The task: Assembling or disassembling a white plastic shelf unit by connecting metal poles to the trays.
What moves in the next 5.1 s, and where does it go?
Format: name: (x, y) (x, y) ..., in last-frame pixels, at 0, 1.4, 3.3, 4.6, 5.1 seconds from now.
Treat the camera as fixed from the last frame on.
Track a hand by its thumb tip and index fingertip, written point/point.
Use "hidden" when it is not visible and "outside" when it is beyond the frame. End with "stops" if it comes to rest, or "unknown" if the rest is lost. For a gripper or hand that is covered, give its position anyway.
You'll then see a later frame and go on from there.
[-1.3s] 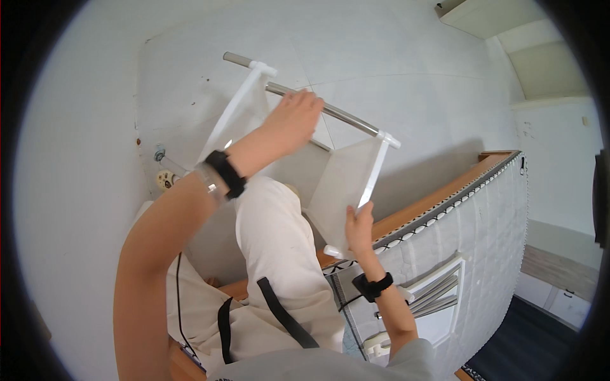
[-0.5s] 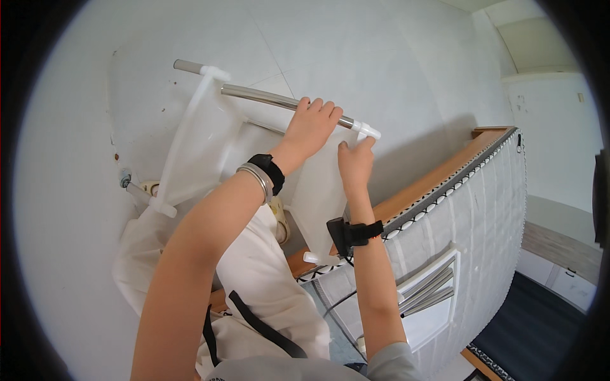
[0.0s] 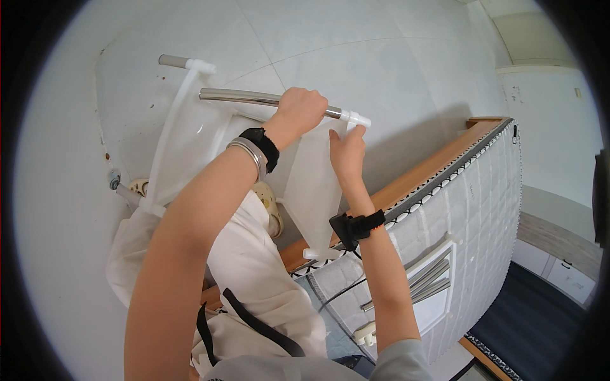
long steel pole: (272, 99) (270, 93) (264, 105) (263, 113) (251, 166)
left hand: (316, 115)/(310, 111) (318, 109)/(316, 109) (315, 118)/(308, 115) (314, 127)/(312, 123) (321, 213)/(320, 204)
right hand: (334, 132)/(351, 132) (330, 130)/(345, 131) (329, 131)/(344, 128) (337, 137)/(352, 133) (348, 133)/(370, 130)

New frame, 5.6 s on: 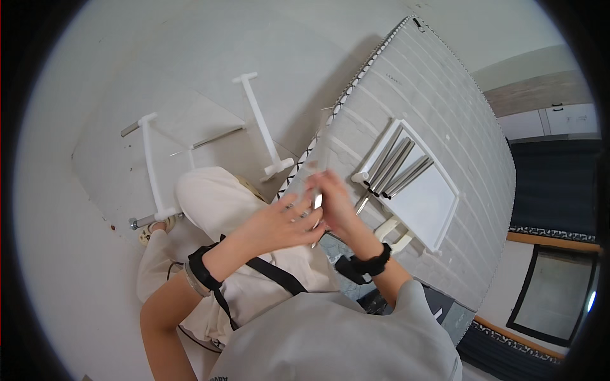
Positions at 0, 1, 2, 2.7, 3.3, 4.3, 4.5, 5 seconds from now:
long steel pole: (217, 136) (217, 136) (211, 139) (210, 138) (204, 138) (174, 72) (174, 75) (168, 79)
white plastic tray: (257, 129) (257, 129) (268, 133) (273, 132) (262, 132) (227, 99) (231, 102) (230, 106)
white tray with caster legs: (166, 167) (167, 164) (159, 172) (159, 171) (161, 169) (169, 150) (161, 144) (165, 148)
left hand: (296, 227)/(312, 222) (166, 189)/(156, 188) (146, 188)/(142, 188) (140, 189)/(136, 188) (149, 188)/(145, 192) (126, 192)/(120, 191) (156, 160)/(146, 162) (171, 169)/(166, 172)
right hand: (323, 171)/(316, 174) (317, 123)/(323, 116) (277, 123)/(286, 111) (284, 119)/(292, 107) (270, 121)/(278, 111) (247, 125)/(256, 115) (255, 135)/(263, 126) (259, 144)/(263, 134)

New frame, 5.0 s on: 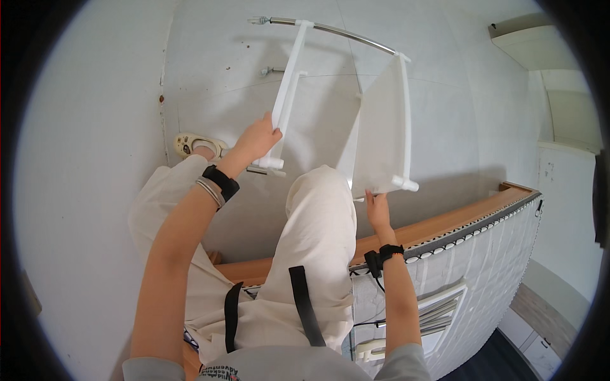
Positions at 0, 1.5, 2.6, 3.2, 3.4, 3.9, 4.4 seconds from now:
long steel pole: (355, 36) (356, 55) (335, 152) (329, 174) (328, 170) (342, 170) (337, 171)
white plastic tray: (383, 131) (372, 140) (386, 126) (366, 171) stops
white tray with caster legs: (288, 95) (275, 118) (276, 87) (263, 108) (259, 105) (267, 103) (264, 111)
left hand: (278, 130)/(269, 125) (286, 88)/(281, 80) (263, 151)/(255, 140) (257, 191)/(252, 175) (257, 144)/(244, 125) (266, 140)/(253, 136) (260, 136)/(252, 135)
right hand: (370, 191)/(380, 185) (385, 123)/(392, 120) (369, 171)/(374, 170) (354, 214)/(361, 205) (308, 190)/(307, 168) (266, 178)/(280, 173) (274, 164)/(282, 161)

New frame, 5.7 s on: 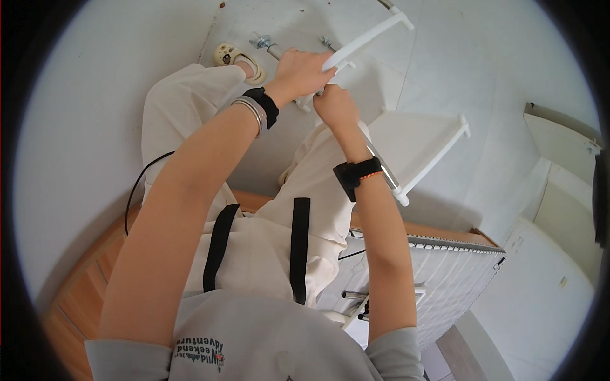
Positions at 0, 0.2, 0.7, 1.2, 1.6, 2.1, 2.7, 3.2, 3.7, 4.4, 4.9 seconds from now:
long steel pole: (362, 139) (351, 130) (356, 136) (354, 139) (341, 124) (347, 127) (347, 128) (349, 131) (358, 160) (360, 163) (341, 143)
white tray with caster legs: (355, 57) (354, 58) (346, 57) (342, 57) (354, 49) (357, 52) (362, 54) (366, 56) (359, 57) (370, 66) (370, 66)
left hand: (334, 70)/(326, 65) (334, 70)/(326, 66) (331, 64)/(326, 55) (328, 62)/(324, 55) (330, 57)/(325, 49) (333, 57)/(332, 48) (331, 60)/(333, 49) (338, 64)/(337, 55) (340, 54)/(339, 45) (370, 117)/(382, 103) (357, 182)/(368, 173)
right hand: (321, 97)/(326, 98) (307, 103)/(317, 111) (313, 92)/(318, 92) (313, 87)/(317, 89) (302, 88)/(311, 95) (311, 82)/(315, 85) (316, 81)/(321, 87) (309, 93)/(320, 97) (315, 117)/(321, 119) (318, 135)/(328, 119) (374, 203)/(376, 201)

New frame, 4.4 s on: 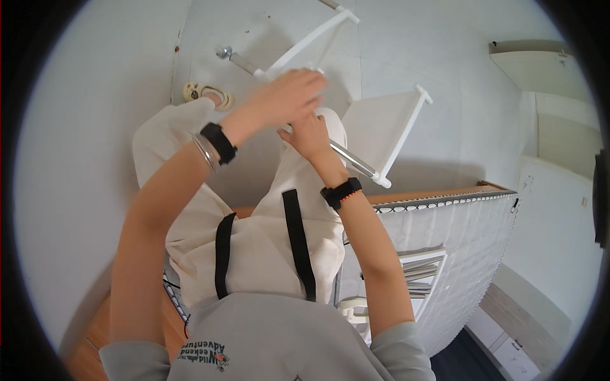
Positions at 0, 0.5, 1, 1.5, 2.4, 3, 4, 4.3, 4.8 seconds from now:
long steel pole: (334, 147) (315, 137) (311, 139) (320, 141) (293, 133) (283, 115) (261, 138) (266, 131) (261, 133)
white plastic tray: (381, 131) (381, 131) (377, 124) (403, 136) (406, 129) (415, 138) (403, 133) (402, 127) (393, 124)
left hand: (317, 100)/(324, 85) (335, 164)/(343, 153) (342, 163)/(348, 160) (365, 174)/(362, 176) (339, 175)/(336, 171) (331, 159)/(327, 162) (311, 169)/(308, 169) (332, 160)/(322, 163) (323, 155)/(314, 161)
right hand: (285, 133)/(289, 117) (351, 175)/(353, 172) (375, 134)/(386, 135) (405, 143)/(411, 144) (402, 138)/(408, 134) (398, 140)/(407, 139) (374, 134)/(392, 126) (391, 114)/(401, 122) (386, 115)/(396, 121)

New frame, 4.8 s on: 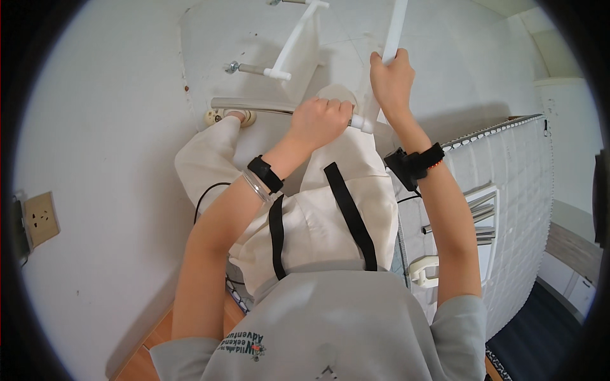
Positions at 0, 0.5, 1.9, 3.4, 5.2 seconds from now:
long steel pole: (281, 109) (233, 138) (267, 110) (395, 198) hidden
white plastic tray: (379, 55) (399, 61) (511, 238) (472, 240) (472, 240)
left hand: (340, 110)/(334, 117) (269, 137)/(260, 135) (308, 116)/(289, 116) (390, 226)/(405, 195) (251, 83)/(257, 67)
right hand: (375, 56)/(387, 60) (413, 67)/(419, 69) (502, 267)/(499, 263) (392, 193)/(398, 180) (481, 292)/(483, 286)

